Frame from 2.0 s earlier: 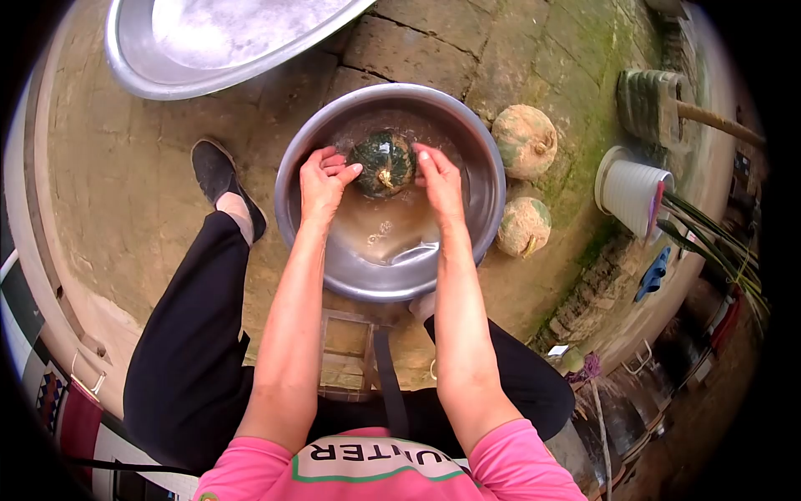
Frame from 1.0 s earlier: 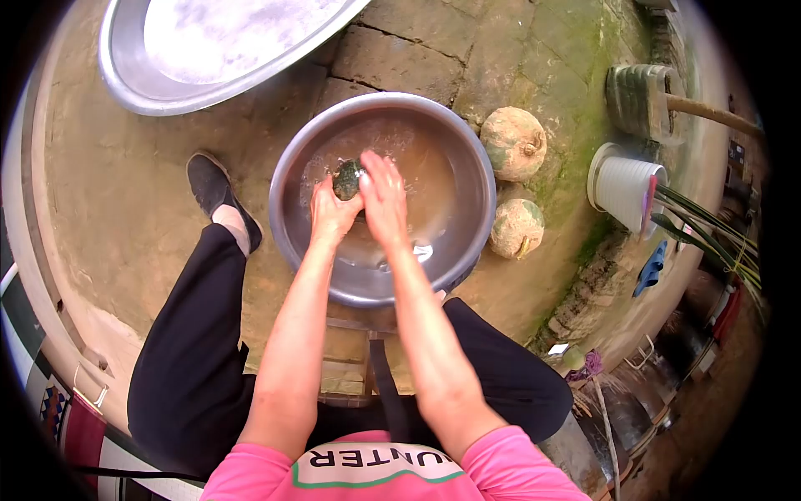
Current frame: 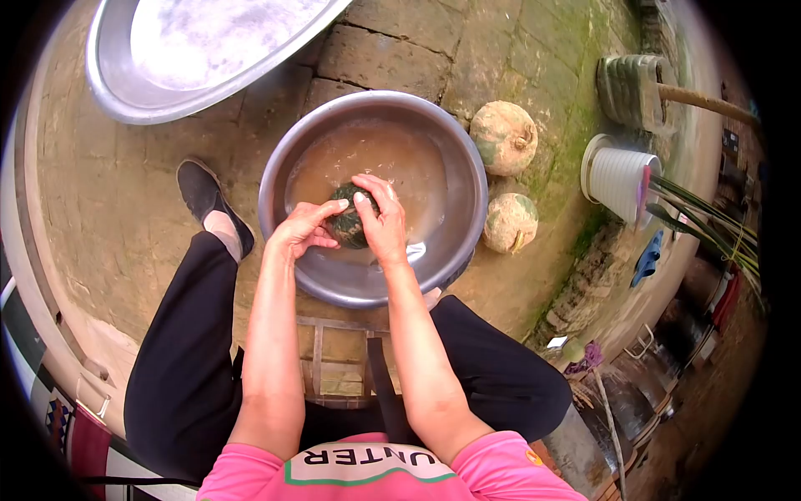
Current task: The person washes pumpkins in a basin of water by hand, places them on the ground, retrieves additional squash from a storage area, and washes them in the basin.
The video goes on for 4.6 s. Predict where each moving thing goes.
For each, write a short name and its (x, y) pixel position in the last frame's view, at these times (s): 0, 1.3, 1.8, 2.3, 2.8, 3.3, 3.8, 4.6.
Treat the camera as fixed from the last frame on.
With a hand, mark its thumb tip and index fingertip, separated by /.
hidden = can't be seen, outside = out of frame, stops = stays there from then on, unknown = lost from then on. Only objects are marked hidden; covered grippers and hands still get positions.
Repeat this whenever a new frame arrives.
small dark green pumpkin: (353, 215) (364, 180) (366, 194) (368, 199) (370, 204) (357, 187) (356, 189) (366, 190)
left hand: (343, 201)/(343, 217) (382, 200)/(353, 167) (381, 213)/(351, 178) (377, 224)/(353, 188) (386, 236)/(349, 172) (360, 188)/(337, 167) (358, 189)/(339, 175) (358, 187)/(352, 180)
right hand: (359, 195)/(358, 182) (366, 150)/(363, 152) (369, 171)/(364, 167) (360, 187)/(364, 177) (389, 171)/(388, 171) (432, 160)/(410, 158) (387, 153)/(369, 156) (394, 153)/(379, 147)

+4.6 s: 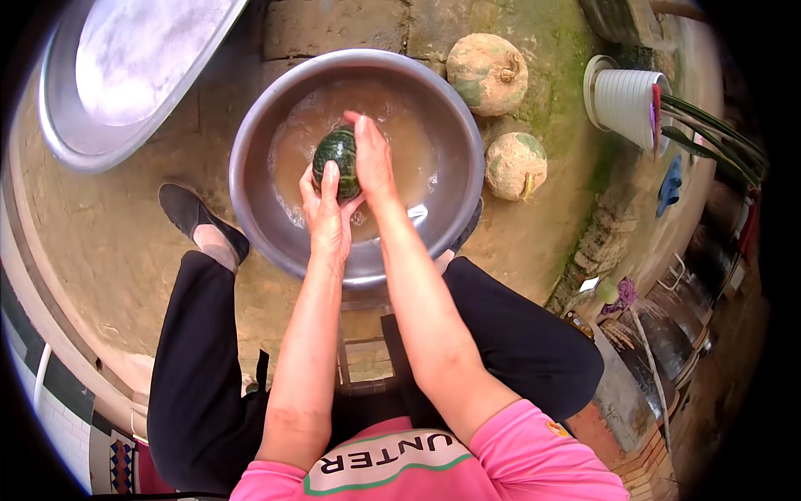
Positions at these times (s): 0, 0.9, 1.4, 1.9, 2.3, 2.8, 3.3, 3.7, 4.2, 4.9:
small dark green pumpkin: (340, 164) (347, 166) (343, 172) (344, 172) (354, 174) (351, 174) (342, 170) (338, 172) (331, 171) (332, 162)
left hand: (328, 164)/(325, 157) (357, 175)/(318, 154) (365, 183)/(319, 156) (372, 187)/(323, 154) (376, 197)/(323, 156) (375, 196)/(322, 158) (352, 184)/(318, 159) (340, 182)/(320, 160) (295, 157)/(312, 161) (295, 149)/(325, 148)
right hand: (361, 117)/(347, 115) (422, 112)/(396, 115) (345, 150)/(350, 128) (329, 154)/(355, 134) (355, 166)/(357, 143) (355, 157)/(352, 143) (367, 134)/(357, 132) (362, 129)/(349, 129) (345, 138)/(347, 129) (409, 116)/(373, 131)

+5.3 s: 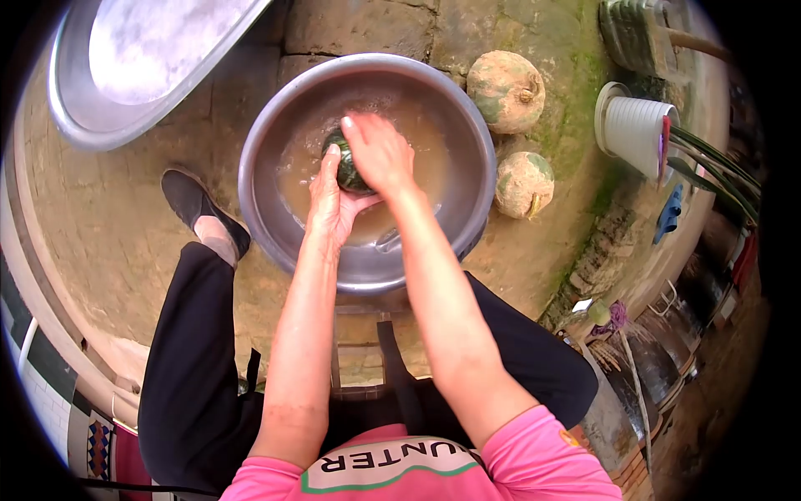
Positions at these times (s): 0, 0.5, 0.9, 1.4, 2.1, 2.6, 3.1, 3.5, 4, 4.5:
small dark green pumpkin: (355, 160) (364, 158) (348, 175) (343, 167) stops
left hand: (335, 146)/(352, 143) (348, 149)/(361, 147) (317, 162)/(338, 157) (321, 160)/(335, 150) (332, 157)/(343, 154) (329, 158)/(341, 154) (332, 163)/(343, 158) (329, 163)/(340, 159) (327, 163)/(340, 158) (312, 159)/(335, 151)
right hand: (350, 121)/(351, 119) (365, 125)/(370, 116) (417, 124)/(403, 120) (350, 167)/(343, 151) (349, 146)/(362, 124) (349, 157)/(359, 136) (355, 159)/(366, 129) (370, 138)/(371, 133) (387, 153)/(370, 161) (393, 105)/(386, 104)

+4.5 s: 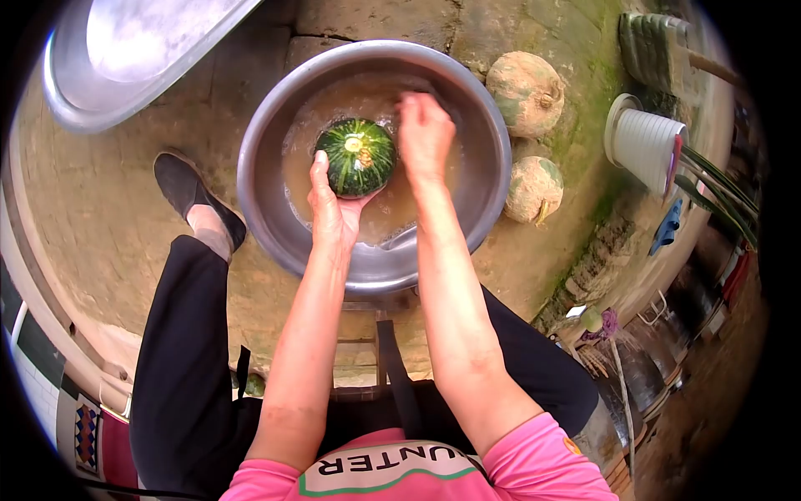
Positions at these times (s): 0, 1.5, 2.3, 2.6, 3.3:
small dark green pumpkin: (355, 158) (325, 157) (421, 253) (512, 460) (555, 482)
left hand: (320, 150)/(343, 142) (288, 154)/(323, 149) (393, 266)/(414, 210) outside/(553, 418) (606, 497)/(587, 428)
right hand: (409, 98)/(402, 96) (402, 92)/(386, 99) (473, 200)/(447, 167) (608, 494)/(601, 416) unknown

